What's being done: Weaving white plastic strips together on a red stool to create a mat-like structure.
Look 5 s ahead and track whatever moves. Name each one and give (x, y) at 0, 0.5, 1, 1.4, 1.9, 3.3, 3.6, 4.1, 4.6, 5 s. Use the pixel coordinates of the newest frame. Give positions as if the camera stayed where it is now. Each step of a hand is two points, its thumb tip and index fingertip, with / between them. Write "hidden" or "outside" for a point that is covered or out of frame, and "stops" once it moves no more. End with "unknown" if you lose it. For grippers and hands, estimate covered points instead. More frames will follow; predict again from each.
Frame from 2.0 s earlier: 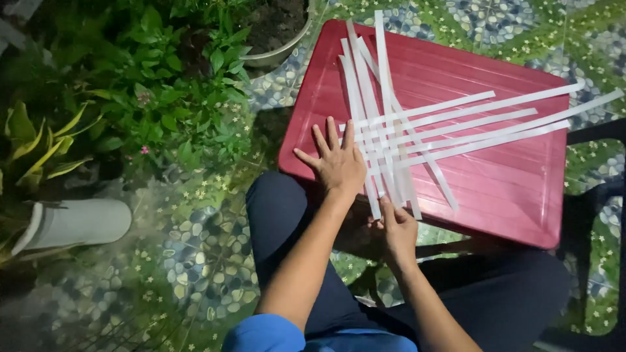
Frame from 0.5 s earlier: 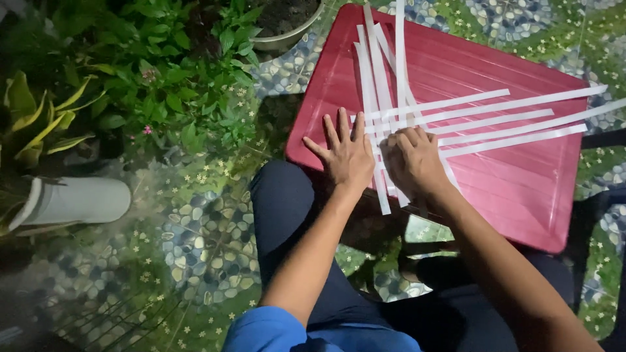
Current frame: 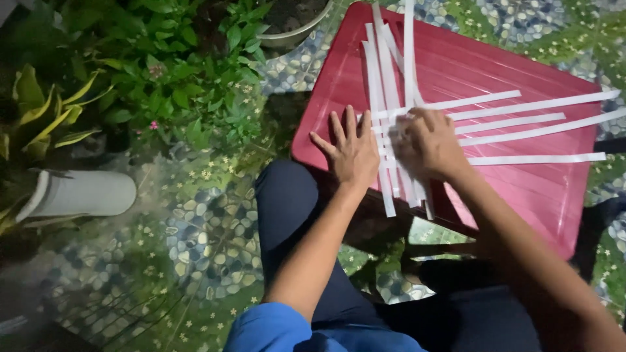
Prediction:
left hand: (370, 134)/(367, 115) (369, 136)/(365, 117) (369, 137)/(365, 117) (368, 138)/(365, 118) (367, 136)/(364, 117) (378, 134)/(363, 112) (386, 136)/(370, 107) (380, 134)/(369, 117) (379, 132)/(371, 122) (371, 137)/(369, 122)
right hand: (399, 149)/(405, 129) (404, 131)/(418, 101) (449, 140)/(455, 119) (434, 178)/(438, 166) (431, 191)/(436, 170) (427, 119)/(432, 104) (427, 119)/(433, 106) (429, 121)/(431, 111) (432, 120)/(433, 115) (435, 111)/(436, 115)

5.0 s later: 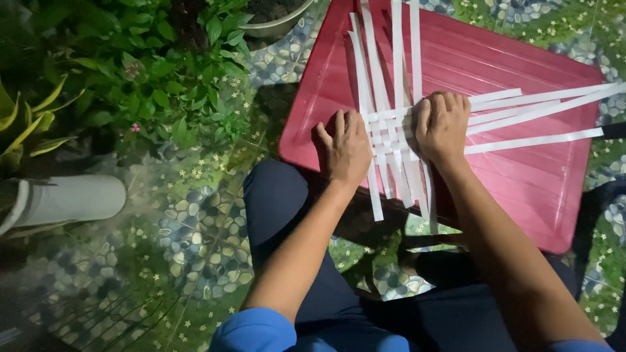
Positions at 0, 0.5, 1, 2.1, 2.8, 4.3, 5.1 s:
left hand: (360, 132)/(358, 117) (357, 136)/(358, 117) (357, 137)/(358, 120) (356, 136)/(359, 123) (360, 137)/(360, 126) (365, 137)/(365, 129) (366, 139)/(367, 130)
right hand: (426, 103)/(427, 107) (426, 99)/(429, 109) (423, 106)/(428, 110) (422, 111)/(429, 112) (420, 112)/(428, 116) (379, 107)/(375, 102) (369, 118)/(363, 104)

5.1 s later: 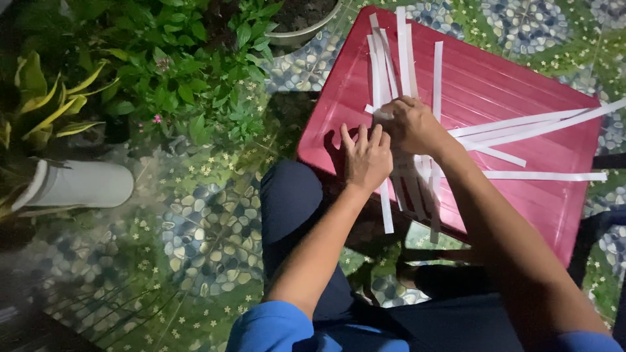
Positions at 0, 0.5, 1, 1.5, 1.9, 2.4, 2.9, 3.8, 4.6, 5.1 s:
left hand: (382, 145)/(383, 137) (381, 145)/(382, 143) (378, 139)/(379, 119) (379, 140)/(380, 124) (384, 140)/(381, 124) (380, 138)/(375, 133) (380, 139)/(380, 141) (375, 140)/(378, 136) (377, 139)/(378, 134) (386, 142)/(395, 124)
right hand: (386, 126)/(382, 113) (387, 137)/(382, 112) (397, 143)/(406, 117) (403, 131)/(409, 122) (407, 130)/(408, 125) (410, 131)/(408, 130) (412, 125)/(408, 128) (436, 180)/(446, 147) (446, 178)/(441, 143) (443, 178)/(441, 115)

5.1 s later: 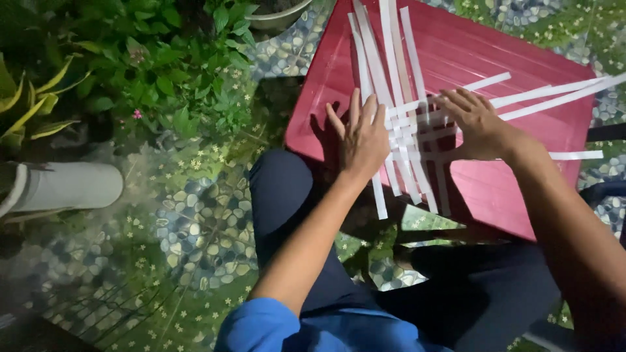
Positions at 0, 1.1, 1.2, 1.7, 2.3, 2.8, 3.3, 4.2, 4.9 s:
left hand: (374, 126)/(382, 107) (417, 132)/(408, 95) (415, 132)/(408, 96) (416, 152)/(404, 98) (418, 151)/(400, 99) (416, 161)/(400, 101) stops
right hand: (434, 161)/(431, 96) (439, 155)/(424, 102) (438, 154)/(426, 97) (434, 152)/(424, 122) (437, 154)/(426, 100) (437, 152)/(427, 99) (436, 155)/(430, 96) stops

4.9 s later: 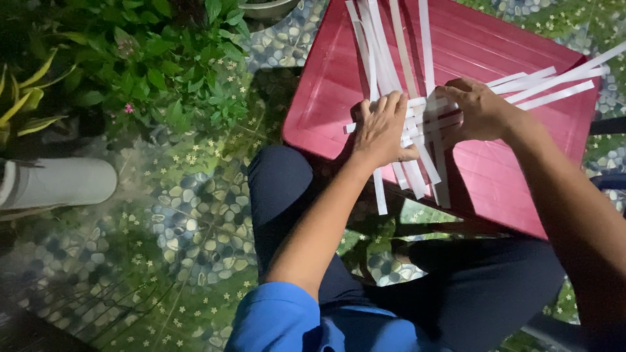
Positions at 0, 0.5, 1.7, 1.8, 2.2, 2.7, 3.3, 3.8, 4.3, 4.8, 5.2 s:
left hand: (419, 155)/(406, 94) (419, 154)/(407, 96) (411, 139)/(411, 99) (411, 139)/(412, 100) (411, 138)/(412, 100) (412, 139)/(412, 99) (414, 134)/(413, 99) stops
right hand: (442, 147)/(434, 89) (444, 146)/(433, 98) (443, 151)/(430, 125) (444, 151)/(430, 124) (440, 153)/(427, 127) (441, 145)/(433, 126) (445, 131)/(441, 122) (447, 127)/(443, 116) (444, 129)/(438, 109) (439, 129)/(436, 112) (441, 126)/(434, 114)

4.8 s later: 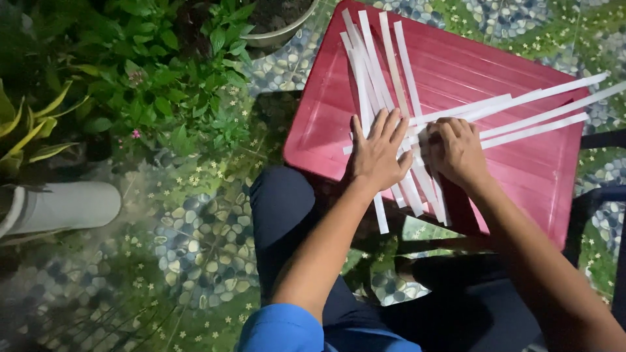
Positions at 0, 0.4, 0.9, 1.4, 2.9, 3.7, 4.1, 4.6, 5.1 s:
left hand: (410, 153)/(406, 118) (410, 154)/(406, 119) (411, 153)/(408, 118) (410, 154)/(407, 119) (411, 155)/(407, 121) (413, 154)/(409, 119) (414, 151)/(398, 116) (414, 149)/(400, 116) (387, 108)/(381, 76)
right hand: (436, 148)/(432, 132) (438, 145)/(430, 134) (434, 139)/(431, 132) (438, 142)/(432, 134) (439, 143)/(426, 117) (429, 167)/(423, 120) (416, 187)/(418, 160) (429, 213)/(422, 185) (428, 212)/(419, 183)

